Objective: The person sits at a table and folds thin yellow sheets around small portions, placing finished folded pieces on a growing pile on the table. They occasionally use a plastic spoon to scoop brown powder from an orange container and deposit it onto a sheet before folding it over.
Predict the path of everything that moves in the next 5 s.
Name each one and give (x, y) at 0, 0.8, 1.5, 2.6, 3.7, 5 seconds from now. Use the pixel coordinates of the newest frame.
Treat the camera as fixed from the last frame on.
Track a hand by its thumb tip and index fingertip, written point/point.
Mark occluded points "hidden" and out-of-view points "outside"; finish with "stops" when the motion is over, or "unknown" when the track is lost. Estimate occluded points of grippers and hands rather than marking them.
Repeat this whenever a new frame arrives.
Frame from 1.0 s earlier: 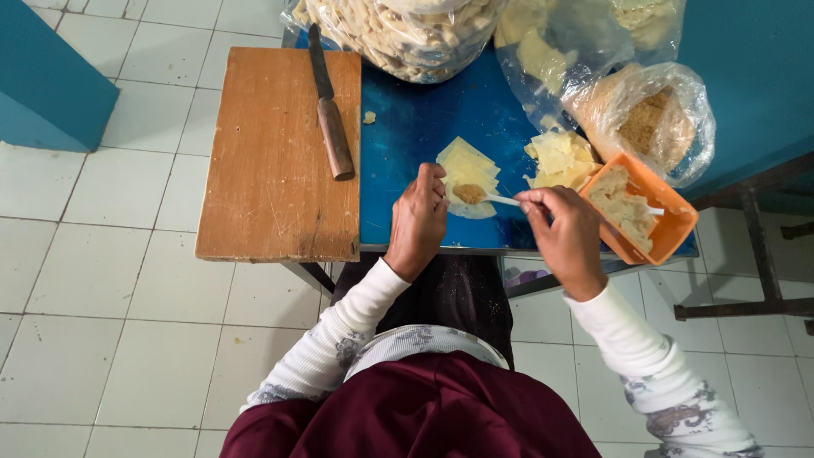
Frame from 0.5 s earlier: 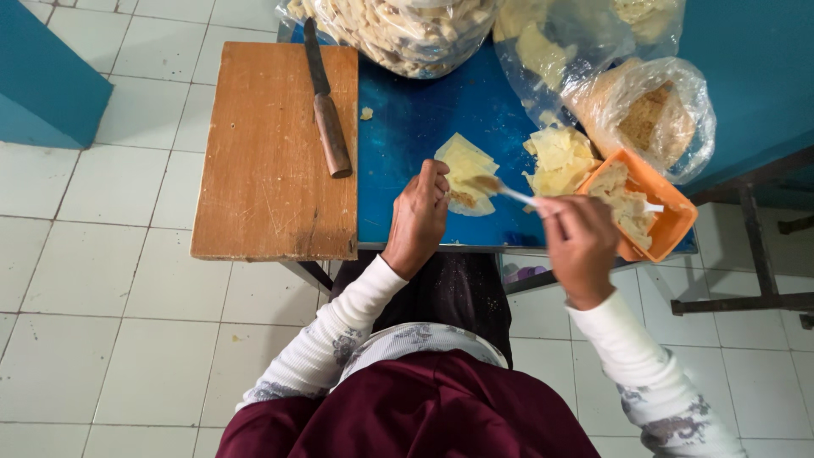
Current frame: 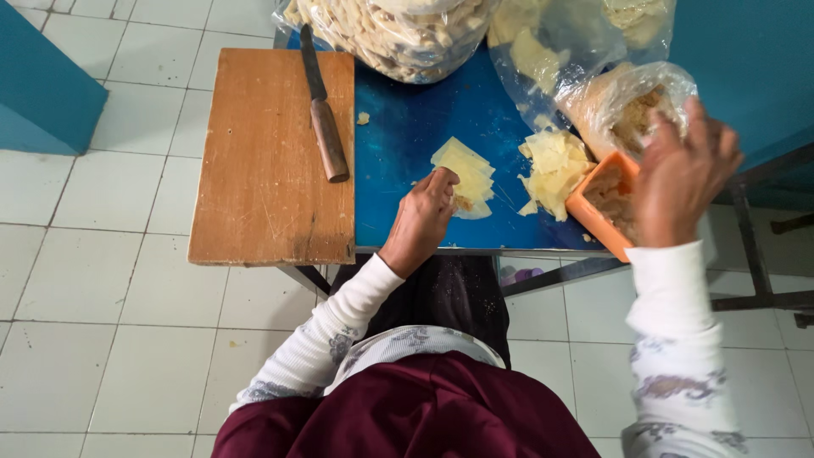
white plastic spoon: (556, 180) (647, 156) stops
left hand: (453, 204)/(453, 181) (457, 208)/(459, 180) (458, 218)/(459, 181) (456, 194)/(453, 191) (451, 216)/(451, 194) (473, 223)/(460, 191)
right hand: (661, 145)/(654, 129) (490, 208)/(496, 205) (480, 211)/(477, 204) (469, 199)/(472, 191) (478, 193)/(466, 169) outside

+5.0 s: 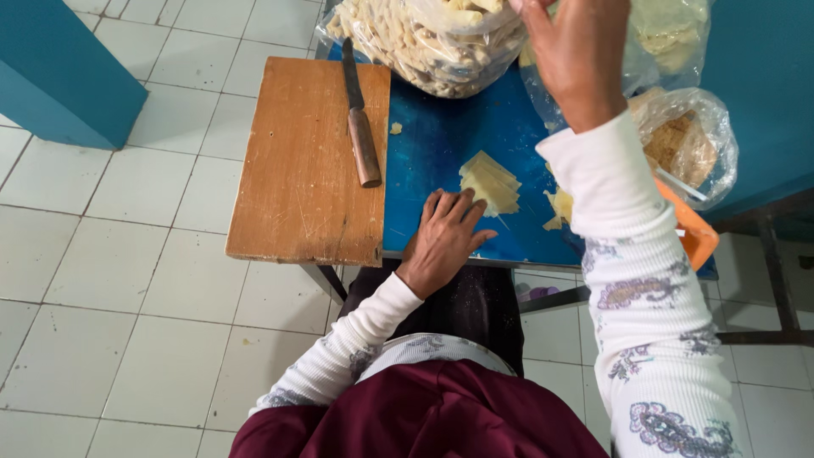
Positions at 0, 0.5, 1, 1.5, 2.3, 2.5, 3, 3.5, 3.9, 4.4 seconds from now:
white plastic spoon: (673, 179) (668, 180) (665, 180) (662, 179) (537, 178) (514, 198) (515, 205) (693, 156) (668, 181) (668, 181)
left hand: (494, 236)/(482, 204) (485, 236)/(479, 209) (478, 234)/(476, 211) (479, 235)/(477, 212) (461, 202)/(447, 191) (461, 203)/(451, 196) (459, 201)/(460, 199) (465, 197)/(464, 197) (470, 197)/(464, 200) (475, 197)/(471, 197)
right hand: outside/(544, 13) (690, 19)/(677, 29) (678, 192)/(680, 189) (684, 182)/(685, 184) (575, 192)/(567, 184) (546, 201)/(545, 198) (545, 223)/(543, 214) (733, 183)/(720, 181) (524, 206)/(526, 199) (508, 202)/(505, 194)

